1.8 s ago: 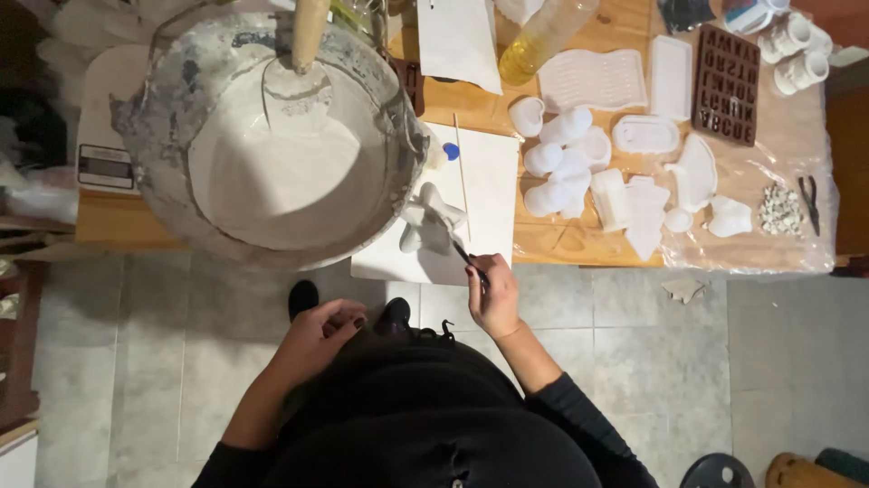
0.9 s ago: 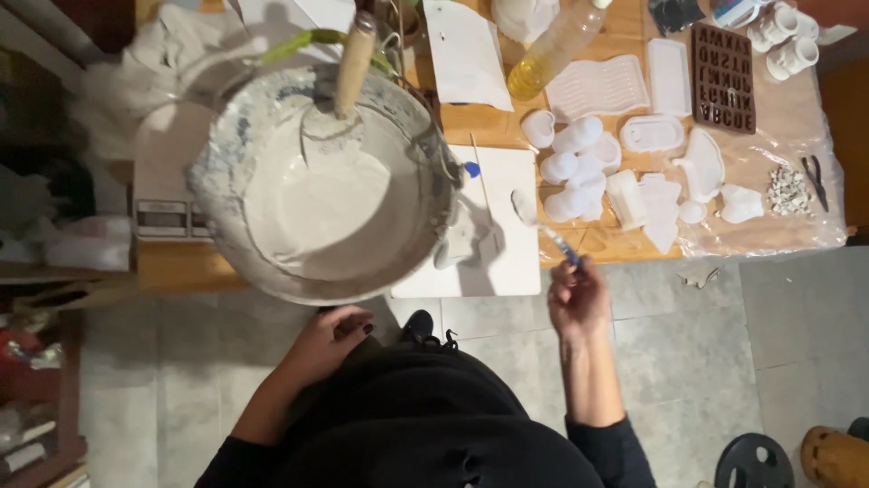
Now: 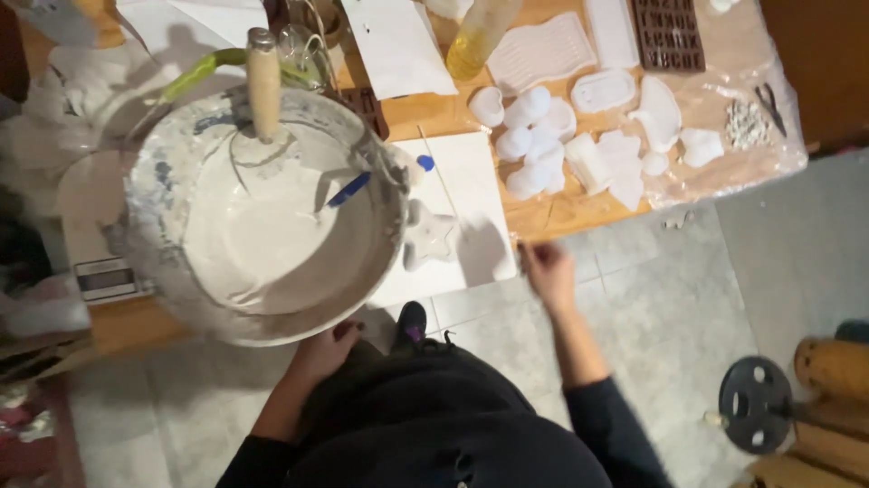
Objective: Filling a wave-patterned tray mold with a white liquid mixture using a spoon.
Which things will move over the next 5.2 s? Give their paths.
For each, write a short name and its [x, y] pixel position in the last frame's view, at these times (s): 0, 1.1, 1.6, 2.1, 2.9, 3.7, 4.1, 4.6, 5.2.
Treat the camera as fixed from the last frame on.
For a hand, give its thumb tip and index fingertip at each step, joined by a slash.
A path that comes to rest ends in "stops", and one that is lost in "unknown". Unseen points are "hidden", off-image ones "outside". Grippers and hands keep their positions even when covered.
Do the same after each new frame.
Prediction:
star-shaped mold: [430, 236] [430, 236] [430, 236] [430, 236] [430, 236] [430, 236] [453, 251] [449, 251] [446, 250]
left hand: [358, 331]/[355, 322] [334, 322]/[377, 306] [333, 319]/[379, 302] [338, 317]/[369, 303] [423, 283]/[413, 263] [413, 290]/[410, 280] [431, 301]/[426, 279] stops
right hand: [524, 243]/[525, 255] [538, 265]/[504, 274] [544, 264]/[505, 271] [544, 262]/[505, 269] [478, 274]/[474, 252] [483, 255]/[483, 231] [484, 272]/[480, 250] stops

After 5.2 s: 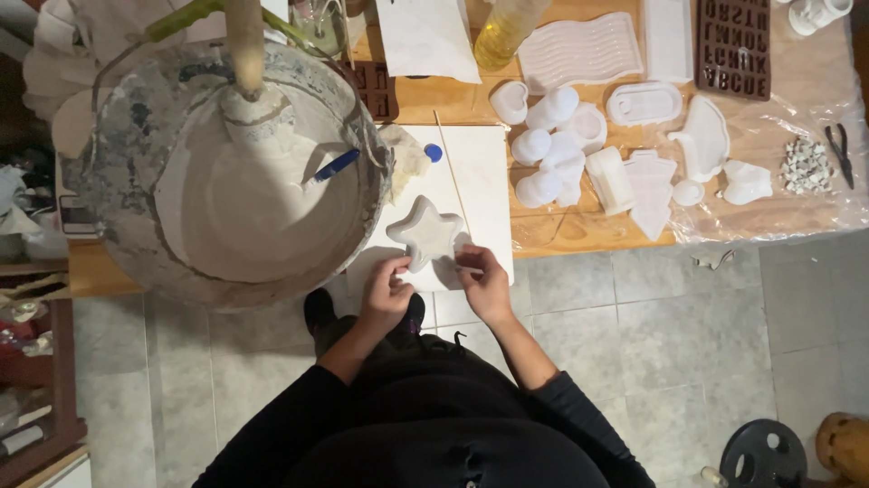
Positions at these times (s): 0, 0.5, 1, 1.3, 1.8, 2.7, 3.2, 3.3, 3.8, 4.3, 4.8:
left hand: [408, 284]/[407, 259] [406, 278]/[401, 255] [415, 277]/[397, 261] [416, 274]/[402, 262] [418, 273]/[402, 265] [417, 274]/[402, 261] [417, 269]/[407, 260] [409, 274]/[397, 260] [402, 255]/[401, 227] [405, 266]/[398, 247] [406, 264]/[398, 246]
right hand: [463, 269]/[465, 247] [464, 270]/[472, 244] [449, 274]/[467, 254] stops

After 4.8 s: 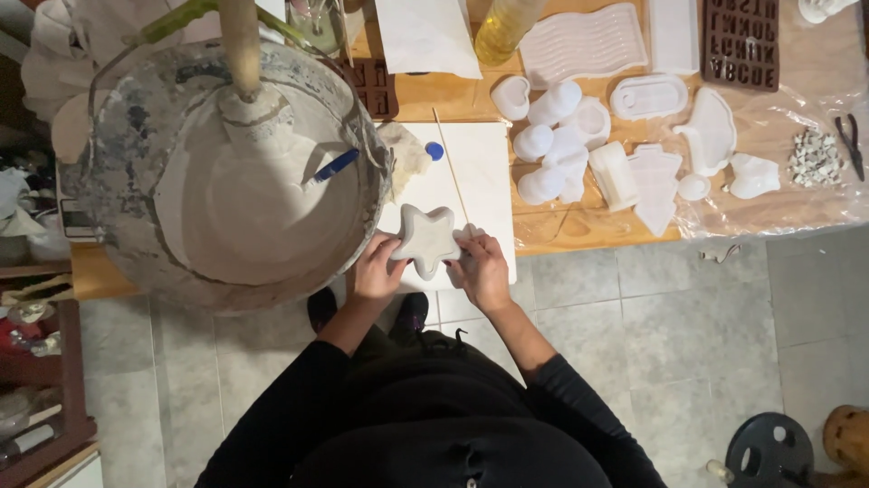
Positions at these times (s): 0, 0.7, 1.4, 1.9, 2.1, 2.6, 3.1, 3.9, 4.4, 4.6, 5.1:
star-shaped mold: [426, 240] [422, 228] [422, 228] [422, 231] [424, 232] [433, 247] [433, 247] [432, 269] [440, 294] [454, 308] [459, 324]
left hand: [408, 258]/[399, 240] [301, 281]/[347, 273] [356, 280]/[352, 273] [394, 256]/[391, 231] [399, 265]/[396, 243] [405, 312]/[412, 301] [388, 336]/[396, 330] [404, 309]/[423, 310] [420, 286]/[451, 282] [428, 294]/[464, 293] [436, 303]/[467, 305]
right hand: [449, 265]/[458, 239] [544, 262]/[494, 264] [489, 301]/[479, 300] [444, 301]/[437, 295] [445, 300]/[439, 295] [444, 295]/[434, 286] [440, 299]/[429, 297] [440, 315]/[430, 320] [461, 340]/[460, 349] [472, 354]/[472, 364] [518, 327]/[483, 309]

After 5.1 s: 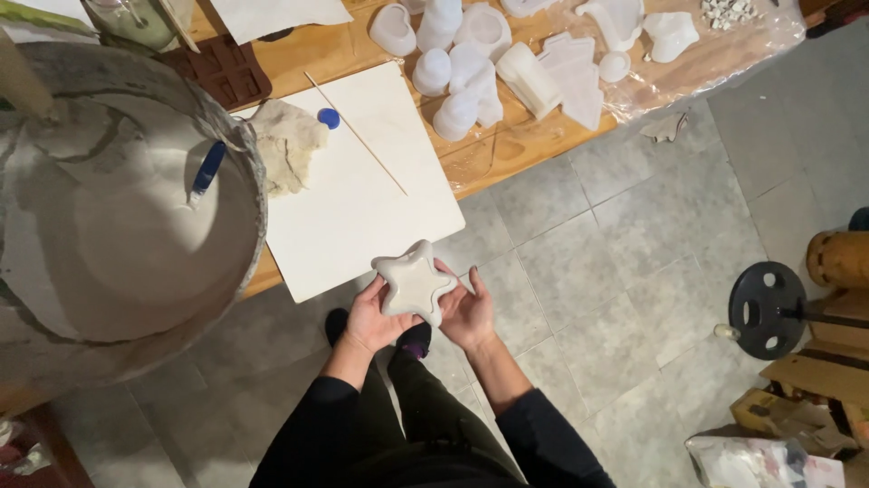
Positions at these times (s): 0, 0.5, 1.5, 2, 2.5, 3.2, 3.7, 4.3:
star-shaped mold: [414, 283] [459, 298] [595, 5] outside outside outside outside outside
left hand: [380, 270]/[415, 261] [422, 276]/[460, 273] outside outside outside outside outside [481, 131]/[473, 106]
right hand: [472, 265]/[430, 260] [519, 270]/[470, 257] outside outside outside outside outside outside

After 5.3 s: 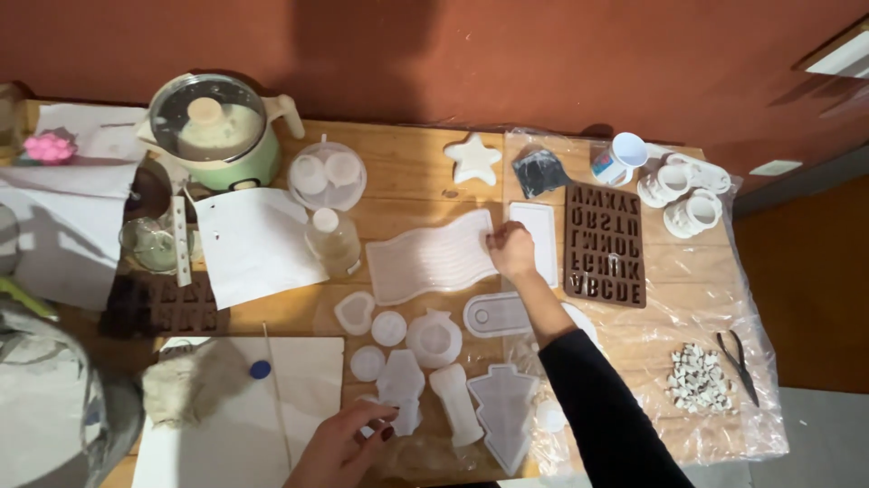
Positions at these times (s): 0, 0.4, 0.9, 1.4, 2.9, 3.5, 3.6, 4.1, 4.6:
wave-patterned tray mold: [432, 258] [469, 296] outside outside [248, 437] stops
bottle of yellow oil: [333, 241] [333, 241] [333, 241] [333, 241] [337, 223] outside outside outside outside
thin wooden skewer: [277, 393] [281, 384] [285, 374] [288, 365] [303, 391] stops
left hand: [380, 438]/[392, 418] [361, 481]/[371, 455] outside outside [227, 441]/[208, 411] outside outside outside outside
right hand: [487, 239]/[499, 241] [529, 257]/[544, 252] [282, 471]/[280, 456] [306, 397]/[318, 395] [334, 237]/[362, 199] [205, 474]/[216, 420] outside/[285, 414] outside outside/[303, 478]

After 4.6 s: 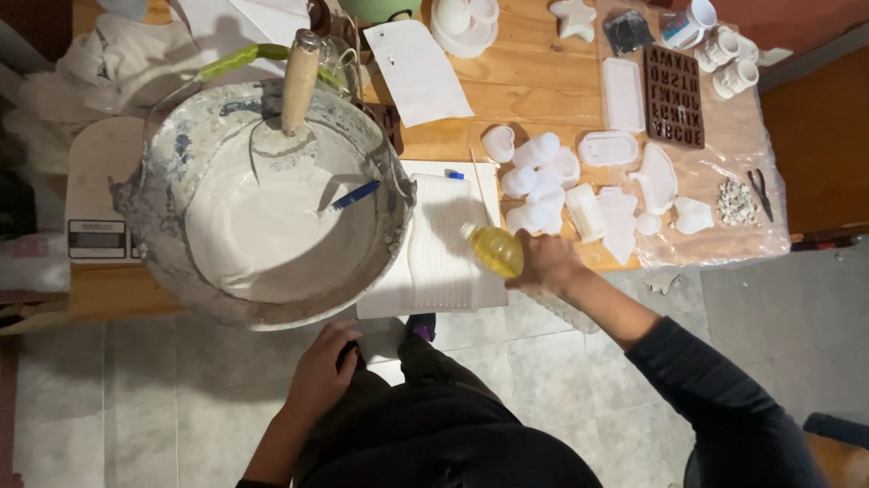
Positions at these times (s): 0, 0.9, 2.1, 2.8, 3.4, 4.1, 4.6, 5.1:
wave-patterned tray mold: [441, 241] [441, 241] [441, 241] [441, 241] [441, 241] [459, 240] stops
bottle of yellow oil: [530, 275] [526, 265] [624, 17] [527, 17] [492, 73] stops
white paper sheet with holes: [415, 73] [415, 73] [422, 61] [525, 83] [537, 370] [505, 278] [467, 248] [473, 249]
left hand: [355, 354]/[357, 339] [349, 353]/[353, 340] [447, 115]/[452, 80] [535, 166]/[544, 130] [522, 373]/[527, 340] [465, 321]/[449, 266] [461, 316]/[434, 242] [457, 318]/[433, 244]
right hand: [506, 291]/[520, 243] [504, 274]/[532, 226] [565, 61]/[590, 23] [493, 55]/[509, 29] [528, 369]/[517, 363] [506, 285]/[505, 273] [473, 264]/[465, 256] [480, 260]/[465, 249]

